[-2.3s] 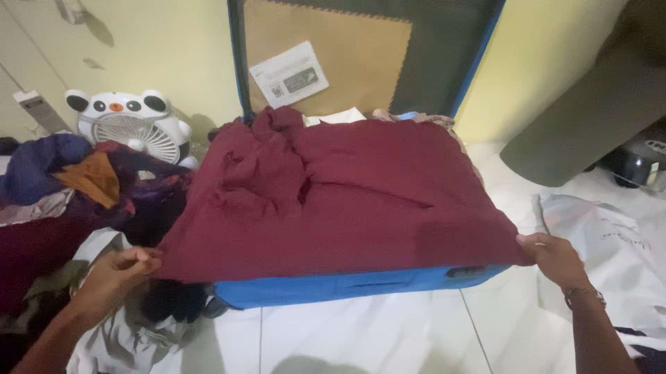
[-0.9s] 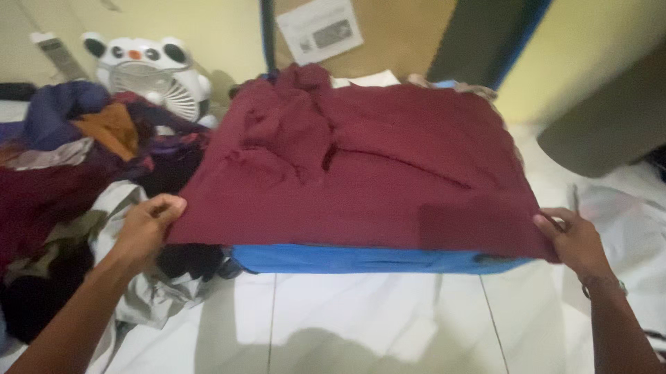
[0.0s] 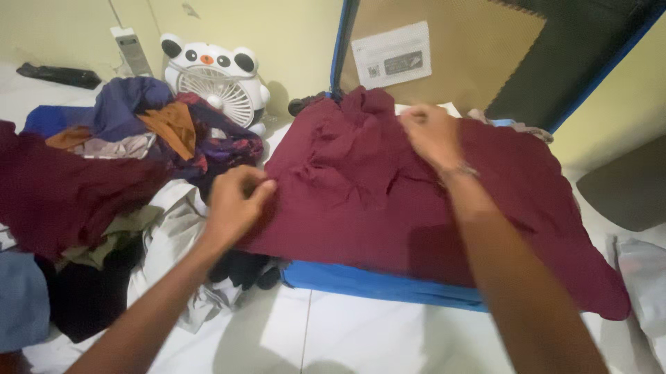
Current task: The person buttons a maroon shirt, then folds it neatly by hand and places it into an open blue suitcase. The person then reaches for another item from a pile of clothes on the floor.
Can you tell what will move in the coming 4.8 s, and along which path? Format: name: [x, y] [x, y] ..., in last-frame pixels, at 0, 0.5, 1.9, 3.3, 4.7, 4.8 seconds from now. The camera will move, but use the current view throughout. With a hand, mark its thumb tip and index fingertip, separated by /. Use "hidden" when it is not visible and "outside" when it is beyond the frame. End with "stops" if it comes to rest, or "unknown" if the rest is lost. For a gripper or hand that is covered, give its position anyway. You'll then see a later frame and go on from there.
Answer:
left hand: [271, 186]/[260, 180] [308, 195]/[280, 178] [289, 176]/[272, 179] [275, 201]/[278, 173] [252, 243]/[273, 223] [257, 258]/[278, 236]
right hand: [402, 115]/[402, 116] [433, 74]/[410, 69] outside outside outside/[661, 281] outside/[653, 290]

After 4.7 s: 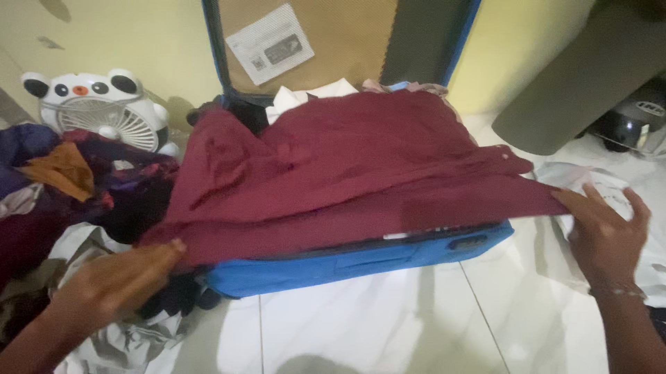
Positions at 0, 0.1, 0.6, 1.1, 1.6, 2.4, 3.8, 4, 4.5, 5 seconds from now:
maroon button-up shirt: [343, 182] [347, 187] [339, 204] [331, 203] [325, 199] [333, 203] [331, 192] stops
left hand: [157, 277]/[172, 249] [167, 290]/[182, 262] [158, 188]/[150, 193] [201, 143]/[184, 156] [159, 127]/[152, 126] [157, 163]/[162, 178] [148, 179]/[149, 195] [151, 189]/[150, 205] [196, 208]/[186, 212] [164, 172]/[169, 195]
right hand: [582, 216]/[560, 204] [571, 223]/[556, 213] [536, 186]/[517, 173] [417, 107]/[429, 108] [462, 82]/[473, 81] [477, 126]/[483, 127] [534, 171]/[540, 162] [530, 164]/[532, 166] [468, 172]/[479, 176] [474, 150]/[481, 142]

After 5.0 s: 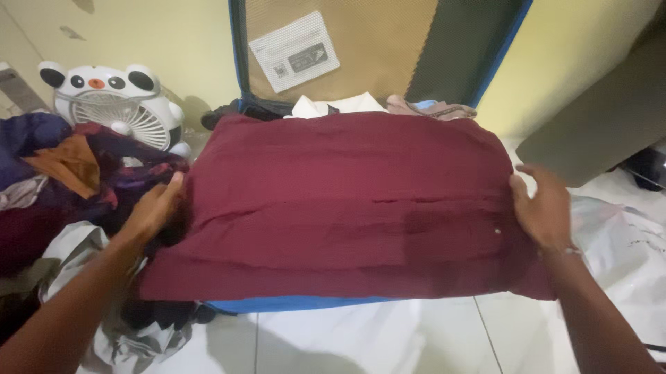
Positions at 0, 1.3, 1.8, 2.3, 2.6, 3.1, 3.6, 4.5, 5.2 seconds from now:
maroon button-up shirt: [349, 208] [351, 204] [360, 232] [353, 220] [353, 223] [351, 228] [350, 228] [359, 231] [345, 235]
left hand: [177, 173]/[180, 195] [197, 69]/[194, 86] [184, 229]/[183, 180] [155, 152]/[172, 160] [145, 163]/[169, 171] [134, 149]/[164, 164] [165, 167]/[154, 171] [209, 187]/[217, 194] [229, 209]/[235, 196]
right hand: [511, 179]/[519, 170] [500, 139]/[502, 135] [525, 215]/[516, 198] [538, 216]/[534, 201] [525, 224]/[523, 209] [528, 229]/[526, 209] [549, 232]/[541, 221] [367, 162]/[358, 156] [249, 106]/[254, 85]

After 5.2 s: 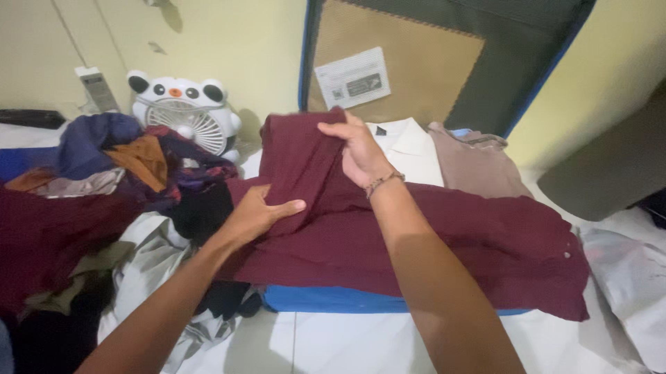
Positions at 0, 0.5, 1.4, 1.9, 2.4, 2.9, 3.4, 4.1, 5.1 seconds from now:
maroon button-up shirt: [393, 237] [397, 229] [395, 236] [402, 229] [399, 235] [392, 234] [407, 233] [384, 235] [372, 238]
left hand: [300, 206]/[296, 197] [273, 191]/[262, 210] [270, 220]/[284, 209] [264, 177]/[264, 192] [263, 191]/[262, 199] [268, 174]/[262, 168] [261, 159]/[250, 174] [484, 232]/[482, 196] [550, 290]/[547, 233]
right hand: [325, 123]/[325, 106] [450, 102]/[423, 95] [555, 209]/[546, 219] outside [568, 221]/[560, 225] [555, 229]/[581, 238] [605, 228]/[622, 233] [512, 221]/[517, 208] [594, 289]/[585, 295]

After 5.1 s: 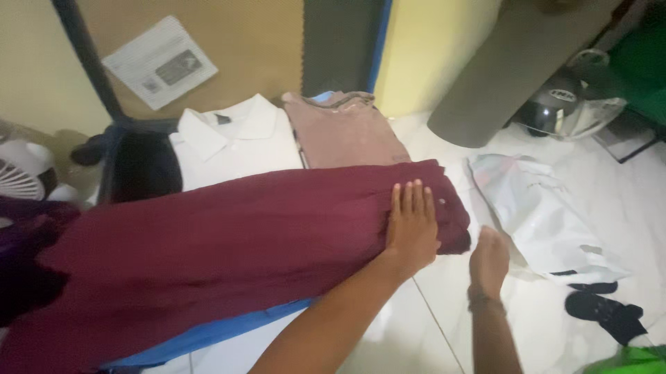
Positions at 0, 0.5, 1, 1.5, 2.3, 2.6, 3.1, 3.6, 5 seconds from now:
maroon button-up shirt: [255, 247] [262, 245] [265, 241] [262, 240] [297, 242] [244, 279] [224, 278] [219, 271] [260, 187]
left hand: [443, 246]/[430, 188] [451, 227]/[433, 194] [445, 212]/[433, 200] [466, 130]/[459, 158] [167, 200]/[222, 208] [129, 231]/[172, 239] [104, 265]/[123, 249] [188, 241]/[199, 274] [191, 115]/[184, 123]
right hand: [487, 226]/[483, 232] [461, 245]/[444, 246] [484, 225]/[474, 217] [460, 163]/[437, 152] [324, 200]/[337, 167] [204, 267]/[204, 221] [320, 230]/[334, 233] [264, 230]/[267, 193] [295, 178]/[291, 168]

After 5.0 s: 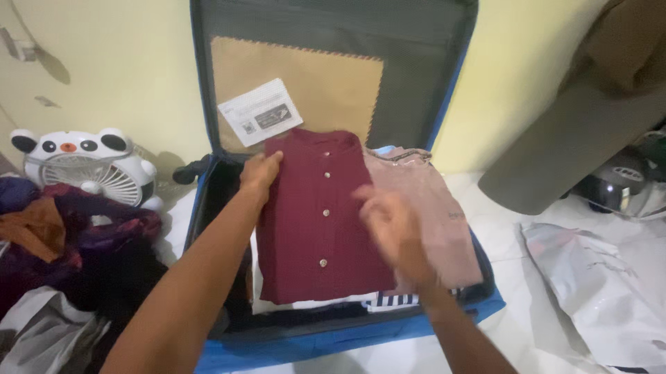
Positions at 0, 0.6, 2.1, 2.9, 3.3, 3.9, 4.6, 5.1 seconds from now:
left hand: [280, 149]/[270, 154] [264, 162]/[253, 169] [266, 195]/[275, 208] [349, 178]/[345, 161] [349, 176]/[346, 160] [329, 185]/[313, 163] [276, 232]/[276, 248] [283, 251]/[259, 247]
right hand: [366, 211]/[363, 201] [359, 191]/[371, 198] [372, 214]/[377, 228] [338, 206]/[354, 185] [340, 196]/[354, 181] [342, 157]/[354, 152] [379, 219]/[391, 222] [388, 246]/[395, 237]

